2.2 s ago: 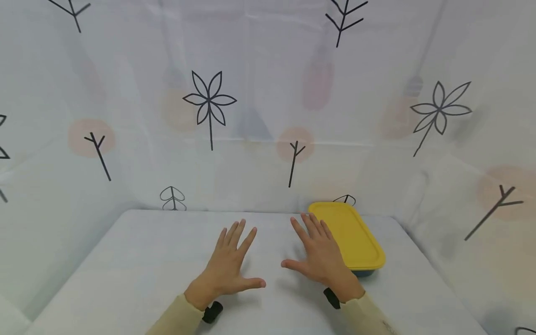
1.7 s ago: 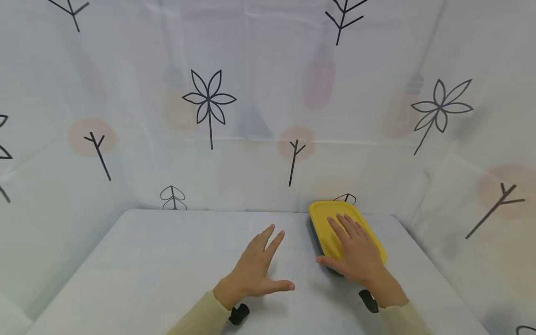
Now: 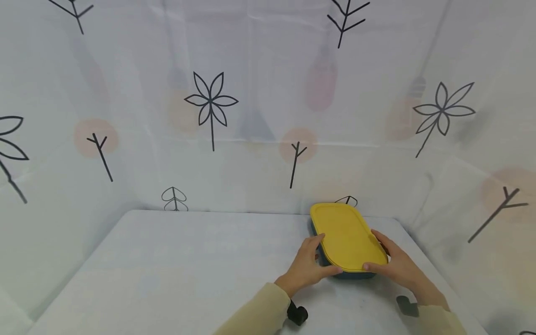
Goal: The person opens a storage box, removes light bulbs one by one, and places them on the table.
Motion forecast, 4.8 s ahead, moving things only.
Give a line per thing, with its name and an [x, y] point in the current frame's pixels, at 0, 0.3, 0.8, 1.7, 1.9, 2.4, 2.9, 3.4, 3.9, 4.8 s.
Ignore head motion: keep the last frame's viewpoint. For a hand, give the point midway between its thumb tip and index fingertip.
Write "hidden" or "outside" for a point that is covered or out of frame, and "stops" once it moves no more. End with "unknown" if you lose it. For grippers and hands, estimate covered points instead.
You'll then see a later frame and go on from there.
yellow plastic lid: [348, 236] [347, 236] [347, 236] [345, 236] [341, 235] [331, 235] [321, 235] [310, 234] [301, 234] [285, 233]
dark teal storage box: [344, 249] [344, 249] [344, 249] [342, 249] [339, 249] [328, 247] [319, 247] [309, 246] [300, 246] [284, 245]
left hand: [342, 252] [341, 250] [339, 250] [336, 249] [332, 249] [320, 248] [309, 248] [297, 248] [287, 248] [271, 248]
right hand: [377, 247] [379, 249] [380, 249] [377, 250] [373, 250] [360, 249] [350, 250] [337, 250] [327, 248] [311, 248]

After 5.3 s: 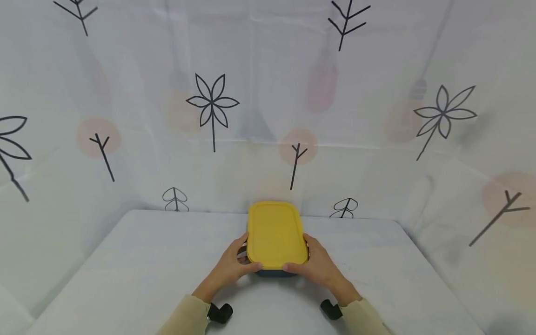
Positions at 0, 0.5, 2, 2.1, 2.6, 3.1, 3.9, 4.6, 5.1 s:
yellow plastic lid: [276, 234] [271, 235] [271, 234] [271, 234] [270, 234] [270, 235] [271, 232] [274, 227] [285, 223]
left hand: [262, 249] [256, 249] [258, 249] [258, 249] [259, 249] [258, 249] [257, 248] [259, 243] [272, 238]

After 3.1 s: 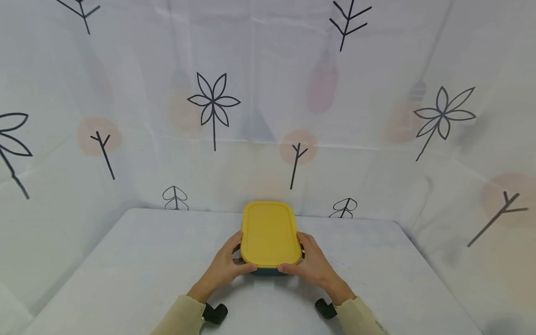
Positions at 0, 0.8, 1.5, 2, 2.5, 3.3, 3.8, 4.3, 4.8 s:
yellow plastic lid: [271, 234] [271, 231] [274, 226] [285, 222] [304, 224] [329, 225] [339, 225] [346, 229] [346, 235]
left hand: [258, 247] [257, 247] [259, 242] [272, 237] [294, 238] [320, 238] [333, 238] [342, 243] [342, 248]
right hand: [294, 249] [295, 247] [300, 241] [312, 239] [331, 241] [362, 242] [372, 243] [380, 245] [380, 249]

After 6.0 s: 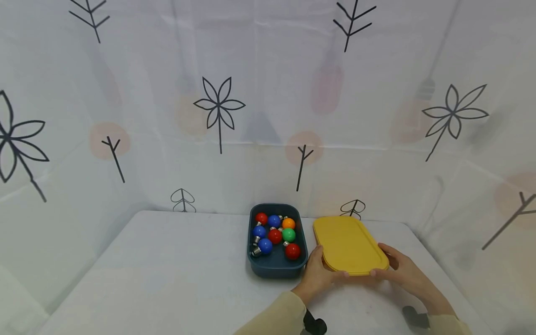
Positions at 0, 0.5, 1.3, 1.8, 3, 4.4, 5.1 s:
left hand: [343, 260] [344, 262] [344, 263] [350, 265] [321, 253] [291, 242] [302, 249]
right hand: [383, 257] [384, 257] [384, 265] [384, 257] [356, 252] [310, 250] [307, 250]

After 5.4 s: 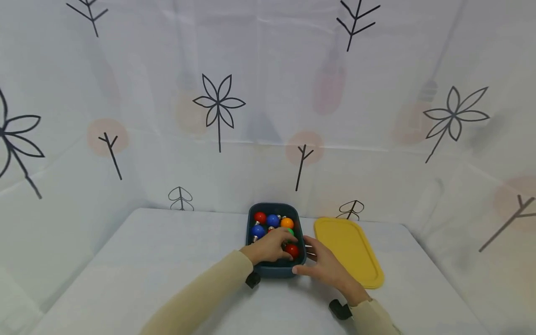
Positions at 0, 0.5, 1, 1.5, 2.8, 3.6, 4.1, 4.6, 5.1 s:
red light bulb: [291, 250] [291, 251] [290, 250] [287, 244] [234, 223] [235, 234] stops
left hand: [304, 251] [304, 254] [302, 254] [299, 246] [244, 224] [244, 236] [244, 236] [244, 235] [254, 232]

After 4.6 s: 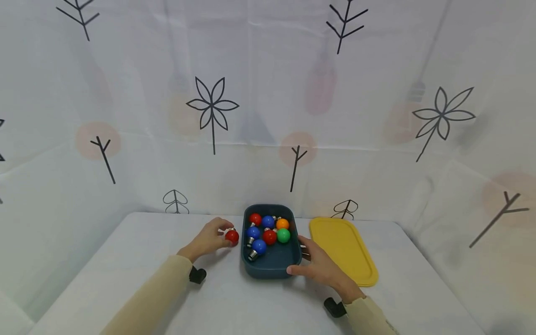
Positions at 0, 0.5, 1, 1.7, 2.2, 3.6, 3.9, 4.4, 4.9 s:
blue light bulb: [259, 247] [259, 247] [259, 247] [262, 248] [265, 251] [267, 250] [268, 246] [263, 237] [243, 226]
left hand: [240, 236] [249, 233] [270, 242] [276, 248] [278, 251] [280, 252] [280, 249] [274, 238] [253, 226]

